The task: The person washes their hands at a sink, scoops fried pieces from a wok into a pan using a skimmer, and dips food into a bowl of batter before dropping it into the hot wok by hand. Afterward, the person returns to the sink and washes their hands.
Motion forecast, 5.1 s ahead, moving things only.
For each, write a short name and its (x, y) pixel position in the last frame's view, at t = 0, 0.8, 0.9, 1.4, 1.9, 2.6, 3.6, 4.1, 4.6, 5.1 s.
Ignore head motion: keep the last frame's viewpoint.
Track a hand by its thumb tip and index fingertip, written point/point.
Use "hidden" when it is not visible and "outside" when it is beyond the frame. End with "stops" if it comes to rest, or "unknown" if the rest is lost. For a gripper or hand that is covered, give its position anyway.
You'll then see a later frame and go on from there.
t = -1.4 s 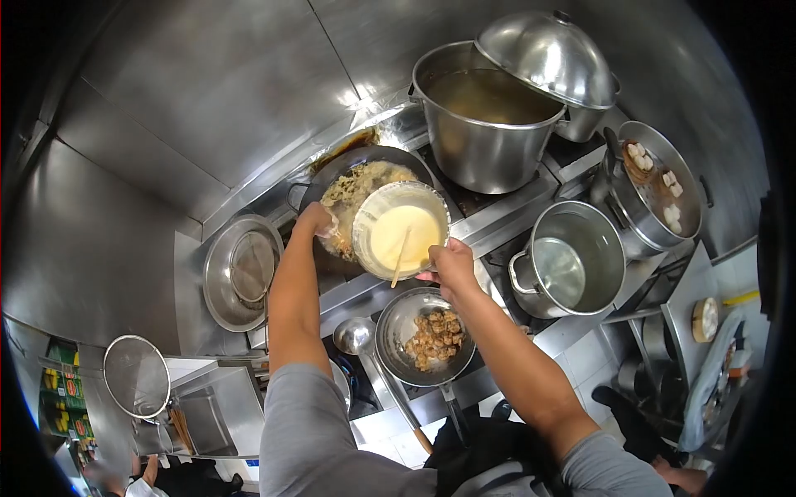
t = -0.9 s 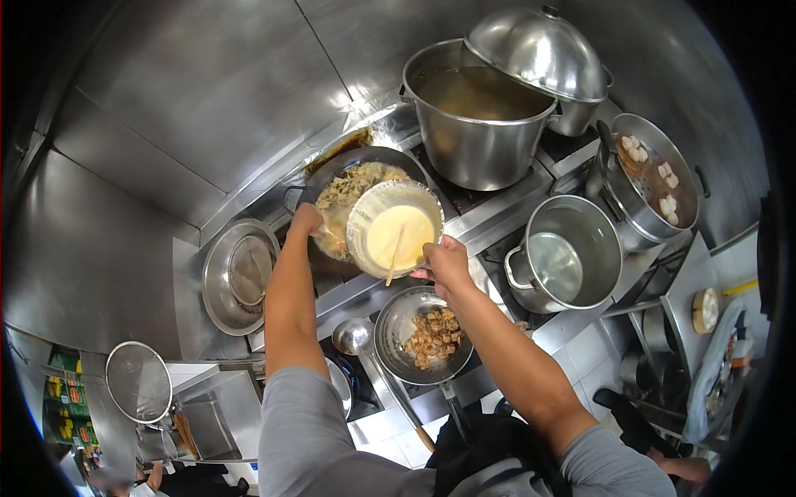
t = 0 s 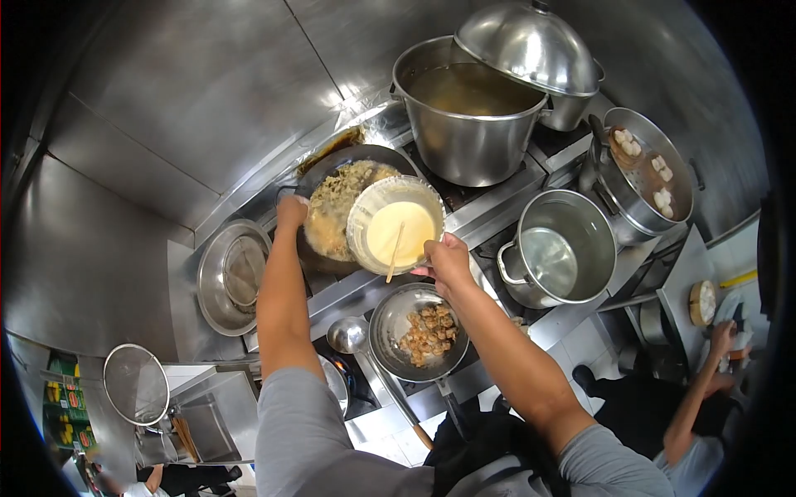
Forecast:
bowl of yellow batter with chopsticks: (396, 226) (401, 196) (416, 214) (440, 295) (452, 287) (442, 273) (443, 278) (450, 280) (447, 282) (449, 290)
left hand: (302, 198)/(300, 199) (353, 179)/(359, 163) (351, 181)/(358, 168) (376, 214)/(382, 208) (376, 208)/(377, 203) (377, 197)/(377, 191) (370, 223)/(378, 217) (371, 201)/(372, 197) (375, 202)/(375, 196) (370, 209)/(369, 206)
right hand: (425, 242)/(421, 235) (429, 213)/(426, 203) (442, 234)/(439, 224) (472, 316)/(467, 308) (481, 312)/(478, 299) (470, 296)/(467, 288) (474, 300)/(469, 288) (479, 302)/(475, 291) (475, 303)/(470, 293) (478, 313)/(474, 303)

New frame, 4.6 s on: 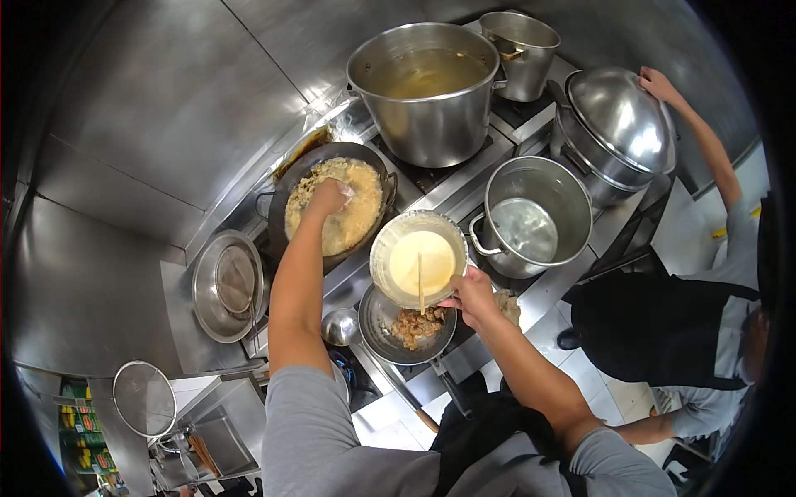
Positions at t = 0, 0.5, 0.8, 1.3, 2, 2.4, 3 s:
bowl of yellow batter with chopsticks: (419, 260) (422, 267) (427, 276) (438, 290) (547, 466) outside hidden
left hand: (346, 195)/(346, 190) (342, 203)/(341, 200) (333, 186)/(334, 182) (325, 200)/(328, 195) (450, 402)/(443, 406) (532, 494)/outside outside
right hand: (450, 277)/(445, 268) (453, 287)/(449, 277) (459, 297)/(453, 286) (470, 313)/(465, 303) (541, 486)/(545, 482) outside outside

